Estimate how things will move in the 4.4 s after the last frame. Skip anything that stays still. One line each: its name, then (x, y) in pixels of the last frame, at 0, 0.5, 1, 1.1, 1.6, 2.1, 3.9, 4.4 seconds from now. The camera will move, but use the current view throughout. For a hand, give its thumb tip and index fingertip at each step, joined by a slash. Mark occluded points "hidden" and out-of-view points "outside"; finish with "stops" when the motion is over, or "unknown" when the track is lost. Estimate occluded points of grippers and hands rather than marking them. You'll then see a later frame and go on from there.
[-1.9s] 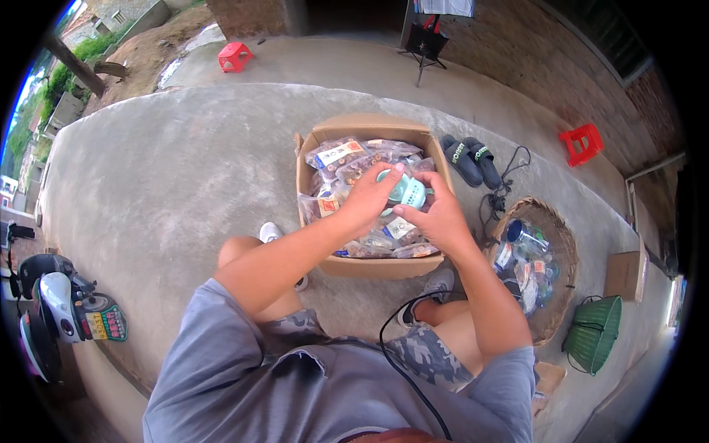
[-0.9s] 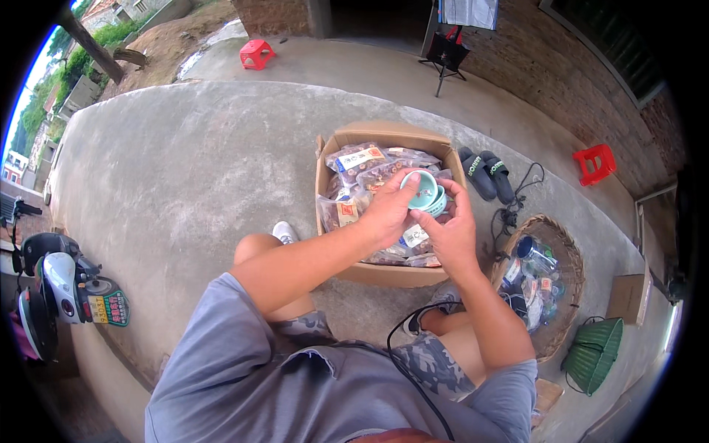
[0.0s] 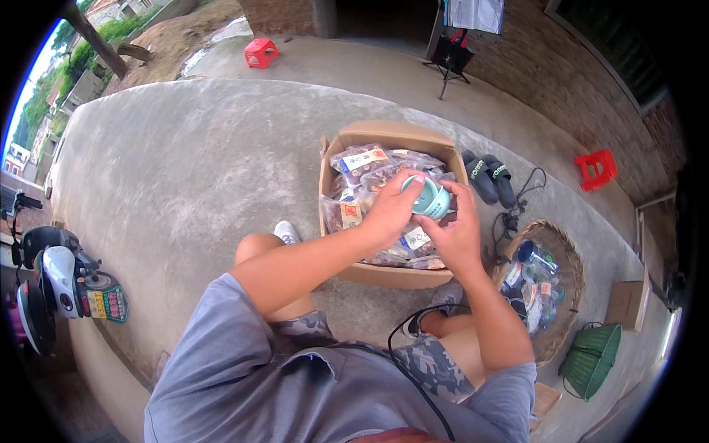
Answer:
small turquoise teacup: (419, 194) (433, 203) (439, 200) (439, 201) (419, 226) (421, 209) (413, 211) (414, 223)
small turquoise teacup: (438, 202) (443, 204) (452, 200) (454, 205) (434, 229) (436, 217) (434, 214) (440, 210)
left hand: (419, 178)/(428, 180) (433, 188)/(444, 183) (437, 185)/(442, 195) (450, 192)/(447, 191) (437, 220)/(429, 220) (426, 204)/(423, 205) (415, 192)/(420, 196) (416, 202)/(424, 203)
right hand: (417, 221)/(441, 186) (425, 221)/(443, 183) (431, 218)/(448, 185) (436, 225)/(452, 188) (418, 252)/(427, 216) (418, 235)/(436, 201) (417, 233)/(436, 193) (422, 224)/(441, 190)

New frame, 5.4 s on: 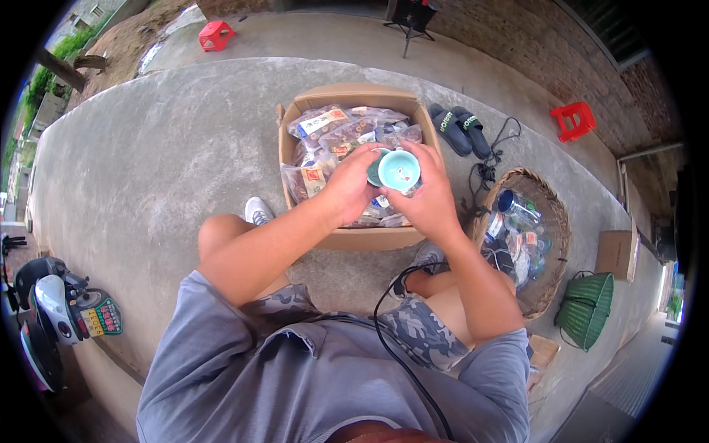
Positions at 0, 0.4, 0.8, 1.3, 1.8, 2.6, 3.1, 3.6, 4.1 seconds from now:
small turquoise teacup: (378, 168) (385, 184) (385, 160) (382, 169) (378, 168) (371, 171) (368, 157) (378, 173) hidden
small turquoise teacup: (399, 171) (393, 164) (393, 177) (417, 160) (391, 183) (390, 183) (405, 166) (395, 173) (394, 175)
left hand: (373, 144)/(390, 147) (377, 141)/(402, 156) (379, 142)/(390, 150) (377, 144)/(390, 154) (379, 145)/(398, 157) (387, 150)/(375, 150) (362, 137)/(373, 138) (373, 148)/(386, 148) (385, 155)/(387, 158)
right hand: (383, 188)/(403, 147) (381, 184)/(398, 140) (379, 197)/(395, 153) (400, 173)/(420, 144) (378, 203)/(389, 156) (378, 198)/(396, 157) (390, 183)/(416, 139) (388, 193)/(400, 150) (379, 194)/(400, 153)

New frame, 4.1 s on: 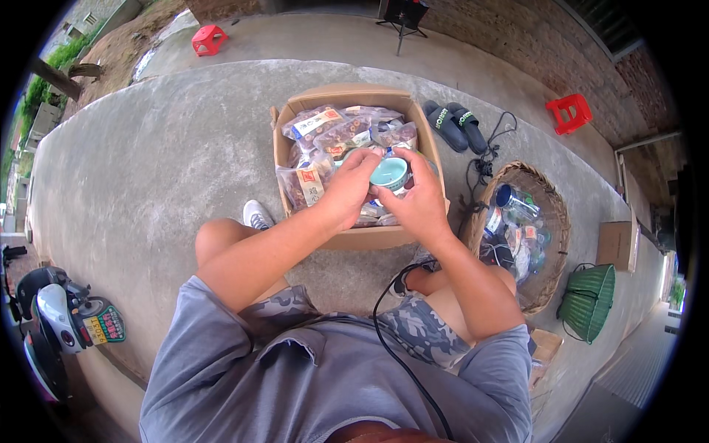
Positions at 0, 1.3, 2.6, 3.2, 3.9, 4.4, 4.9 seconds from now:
small turquoise teacup: hidden hidden (379, 141) (384, 156) (382, 158) (378, 159) (379, 178)
small turquoise teacup: (390, 174) (375, 189) (418, 134) (405, 146) (400, 159) (402, 158) (391, 167)
left hand: (380, 154)/(383, 157) (363, 167)/(379, 171) (372, 114)/(386, 135) (372, 128)/(387, 137) (383, 141)/(393, 136) (374, 134)/(383, 137) (379, 151)/(400, 155)
right hand: (375, 193)/(395, 151) (369, 208)/(377, 166) (410, 129)/(414, 125) (398, 143)/(402, 132) (386, 166)/(399, 140) (386, 160)/(402, 141) (381, 169)/(386, 150)

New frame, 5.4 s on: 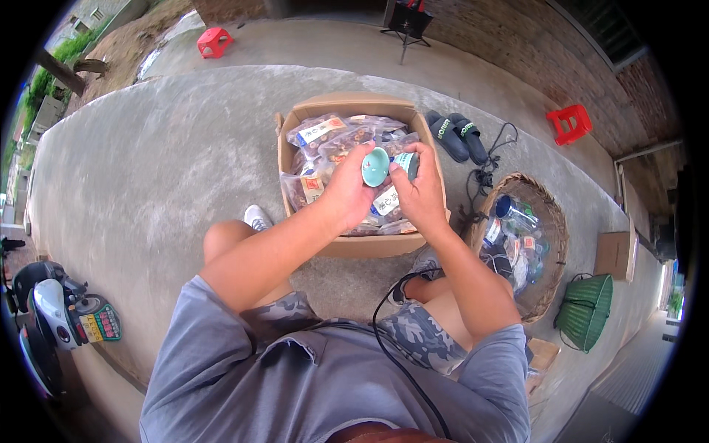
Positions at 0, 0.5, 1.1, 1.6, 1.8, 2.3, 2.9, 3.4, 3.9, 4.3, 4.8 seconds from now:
small turquoise teacup: (376, 167) (382, 190) (378, 182) (374, 174) (369, 178) (377, 180) (379, 182) (373, 182) (368, 182) (425, 173) (419, 191)
small turquoise teacup: (407, 166) (395, 170) (385, 184) (388, 176) (378, 185) (390, 173) (394, 172) (379, 188) (377, 186) (433, 173) (422, 191)
left hand: (367, 141)/(381, 147) (381, 166)/(395, 164) (374, 156)/(399, 171) (368, 148)/(386, 153) (367, 154)/(386, 160) (372, 152)/(388, 151) (367, 152)/(389, 155) (378, 166)/(398, 178) (364, 151)/(388, 159) (381, 163)/(388, 169) (359, 132)/(361, 133)
right hand: (394, 166)/(406, 150) (376, 176)/(396, 147) (369, 187)/(380, 165) (376, 176)/(385, 155) (357, 193)/(366, 164) (378, 178)/(388, 154) (379, 179)/(393, 149) (364, 199)/(374, 173) (364, 199)/(374, 160) (426, 185)/(433, 155) (415, 204)/(427, 182)

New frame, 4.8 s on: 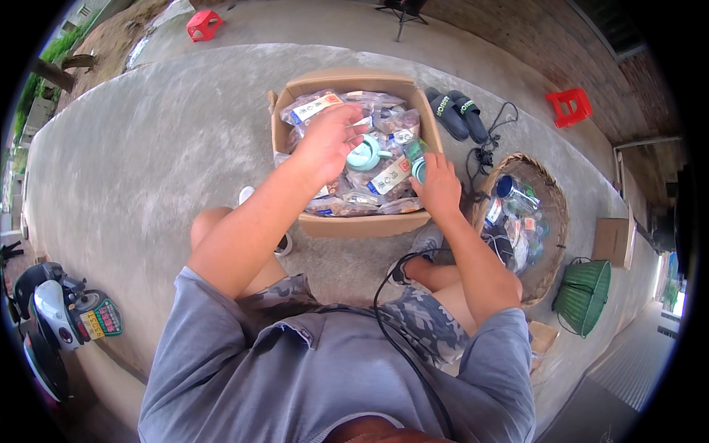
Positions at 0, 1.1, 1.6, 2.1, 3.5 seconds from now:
turquoise ceramic teapot: (363, 155) (363, 155) (363, 155) (363, 156) (403, 153)
turquoise teapot lid: (362, 151) (362, 151) (362, 151) (363, 151) (366, 134)
left hand: (357, 107)/(358, 108) (354, 105)/(358, 107) (348, 104)/(356, 106) (348, 98)/(355, 98) (357, 118)/(366, 121)
right hand: (415, 183)/(427, 159) (415, 174)/(432, 159) (426, 176)/(424, 173) (379, 159)/(389, 145) (405, 139)/(406, 136)

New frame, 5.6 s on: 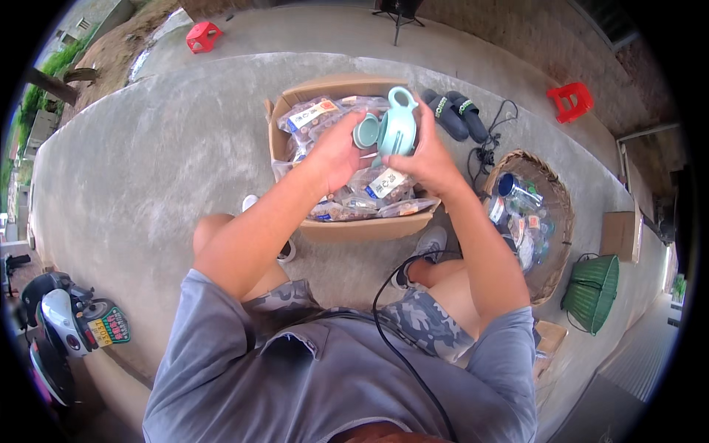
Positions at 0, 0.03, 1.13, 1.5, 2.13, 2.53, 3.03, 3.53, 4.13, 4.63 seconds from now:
turquoise ceramic teapot: (398, 132) (394, 139) (381, 129) (385, 156) (395, 142) (384, 130) (384, 146) (375, 148) (381, 149) (367, 147)
turquoise teapot lid: (367, 132) (364, 133) (370, 131) (380, 152) (407, 137) (399, 128) (394, 135) (388, 136) (383, 138) (378, 141)
left hand: (361, 112)/(380, 117) (360, 111)/(380, 116) (385, 156)/(379, 105) (377, 184)/(384, 120) (392, 170)/(386, 110) (398, 135)/(384, 102) (368, 108)/(385, 112) (380, 132)/(373, 122) (364, 129)/(367, 136) (347, 101)/(375, 113)
right hand: (382, 161)/(403, 105) (381, 166)/(398, 107) (397, 143)/(397, 107) (363, 162)/(371, 137) (410, 125)/(407, 123) (406, 124)/(407, 121) (394, 142)/(398, 125) (382, 145)/(386, 131) (402, 139)/(380, 128) (369, 157)/(378, 128)

